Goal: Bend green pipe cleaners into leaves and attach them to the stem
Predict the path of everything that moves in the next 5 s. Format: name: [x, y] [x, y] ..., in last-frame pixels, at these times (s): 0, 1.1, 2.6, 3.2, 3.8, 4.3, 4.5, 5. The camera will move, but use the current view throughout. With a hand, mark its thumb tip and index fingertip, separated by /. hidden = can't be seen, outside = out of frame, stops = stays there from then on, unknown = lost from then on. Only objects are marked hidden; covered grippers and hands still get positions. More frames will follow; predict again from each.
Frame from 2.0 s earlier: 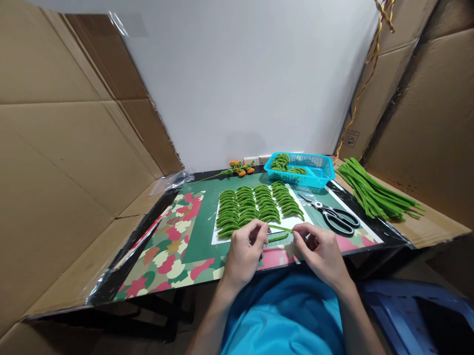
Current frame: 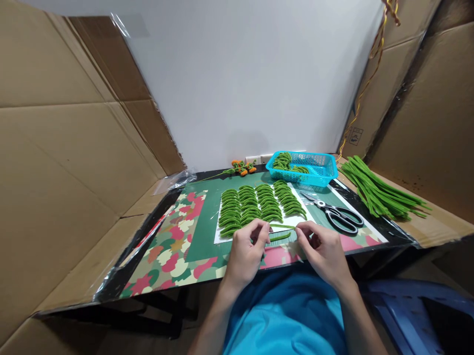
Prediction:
short green pipe cleaner leaf: [282, 226] [284, 227] [286, 230] [286, 234] stops
left hand: [270, 224]/[271, 236] [273, 226]/[273, 239] [274, 228]/[273, 240] [284, 235]/[283, 242] stops
right hand: [297, 231]/[296, 236] [298, 228]/[295, 230] [304, 232]/[298, 236] [296, 238]/[291, 242] stops

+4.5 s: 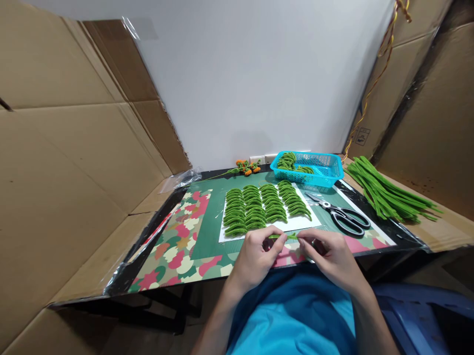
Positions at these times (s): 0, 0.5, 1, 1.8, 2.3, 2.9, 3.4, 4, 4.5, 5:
short green pipe cleaner leaf: [291, 235] [292, 236] [292, 235] [292, 235] [294, 237] [294, 238] [298, 238] [301, 237] [302, 237] [299, 233]
left hand: [288, 235]/[287, 244] [288, 235]/[288, 245] [288, 235]/[288, 245] [288, 236]/[288, 245] [290, 237]/[289, 246] [288, 235]/[286, 245] [291, 237]/[286, 250] [290, 238]/[286, 249] [292, 243]/[291, 250] [289, 238]/[287, 247]
right hand: [300, 240]/[296, 244] [300, 241]/[296, 244] [302, 240]/[297, 237] [302, 240]/[298, 240] [303, 239]/[302, 244] [304, 240]/[302, 245] [310, 236]/[310, 244] [316, 231]/[316, 240] [314, 229]/[315, 238] [311, 226]/[311, 234]

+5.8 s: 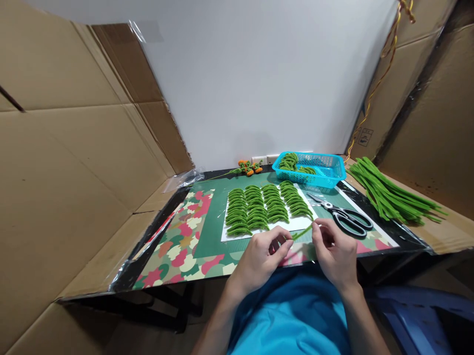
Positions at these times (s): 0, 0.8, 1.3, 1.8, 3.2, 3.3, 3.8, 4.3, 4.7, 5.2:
short green pipe cleaner leaf: [302, 233] [301, 233] [295, 232] [295, 234] [291, 227] [291, 230] [294, 240] stops
left hand: [294, 242]/[292, 245] [291, 238]/[290, 243] [287, 232]/[286, 241] [289, 233]/[286, 240] [284, 226]/[283, 229] [286, 227]/[285, 230] [282, 226]/[283, 234] [283, 229]/[285, 235] [284, 229]/[284, 239] [282, 237]/[289, 220]
right hand: [313, 226]/[312, 229] [314, 229]/[311, 227] [302, 236]/[305, 234] [305, 238]/[304, 238] [304, 231]/[299, 228] [301, 233]/[296, 231] [296, 244]/[289, 242] [294, 253]/[290, 250] [294, 252]/[293, 253] [296, 243]/[293, 247]

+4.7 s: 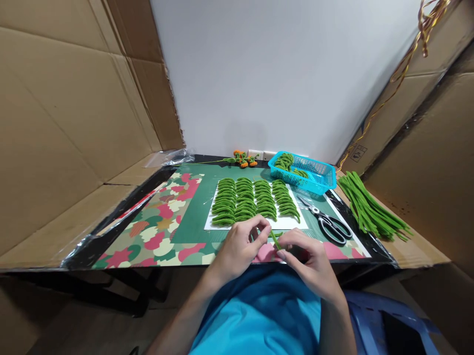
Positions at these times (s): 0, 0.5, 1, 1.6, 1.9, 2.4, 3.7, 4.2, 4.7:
short green pipe cleaner leaf: [276, 240] [277, 238] [282, 230] [281, 237] [280, 246] [279, 231] [283, 235] [278, 234] [272, 231]
left hand: [273, 228]/[271, 237] [269, 235]/[279, 219] [272, 232]/[275, 233] [274, 236]/[274, 239] [274, 236]/[275, 242] [274, 231]/[275, 231] [280, 242]/[278, 244] [279, 239]/[275, 247] [270, 227]/[265, 241]
right hand: [279, 251]/[277, 252] [282, 243]/[278, 246] [289, 226]/[284, 226] [351, 223]/[348, 219] [356, 224]/[353, 219] [284, 233]/[278, 230] [288, 233]/[282, 222] [283, 235]/[274, 226] [277, 238]/[273, 219]

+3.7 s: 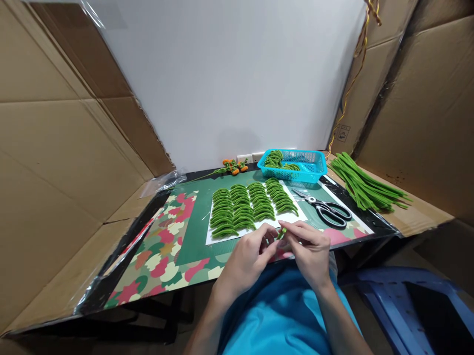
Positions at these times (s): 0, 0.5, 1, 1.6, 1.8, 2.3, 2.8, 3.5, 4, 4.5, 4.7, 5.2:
short green pipe cleaner leaf: [281, 234] [276, 234] [269, 233] stops
left hand: [280, 241]/[279, 243] [278, 239]/[276, 247] [266, 230]/[265, 244] [265, 230]/[259, 246] [266, 230]/[261, 246] [266, 228]/[262, 243] [266, 228]/[262, 243] [268, 229]/[265, 242] [267, 229]/[264, 241] stops
right hand: [285, 231]/[277, 222] [281, 234]/[270, 227] [275, 238]/[267, 221] [274, 242]/[265, 243] [275, 242]/[265, 244] [273, 243]/[264, 244] [274, 245]/[265, 245] [275, 244]/[268, 246] [273, 245]/[265, 248] [271, 242]/[268, 236] [271, 241]/[268, 242] [272, 242]/[268, 246]

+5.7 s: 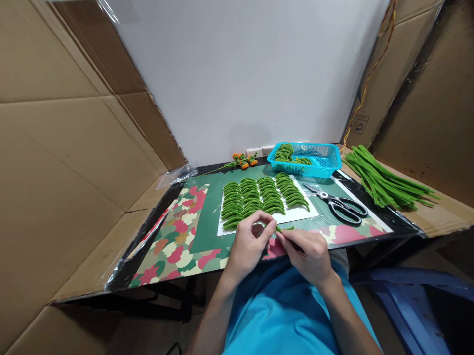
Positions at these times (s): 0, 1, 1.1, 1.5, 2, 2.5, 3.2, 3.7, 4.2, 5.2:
long green pipe cleaner: hidden hidden hidden hidden hidden hidden hidden [384, 160] [328, 215] [256, 230]
left hand: [277, 221]/[275, 226] [277, 221]/[274, 229] [277, 221]/[273, 229] [275, 219]/[272, 228] [275, 220]/[271, 228] [275, 219]/[270, 224] [277, 221]/[274, 223] [273, 217]/[274, 224] [255, 209]/[264, 197] [217, 213]/[232, 219]
right hand: [281, 235]/[276, 239] [281, 234]/[276, 233] [281, 233]/[276, 235] [280, 234]/[276, 233] [280, 232]/[276, 239] [334, 204]/[330, 204] [366, 196]/[372, 191] [402, 167]/[406, 163] [369, 225]/[366, 224] [335, 237]/[330, 238]

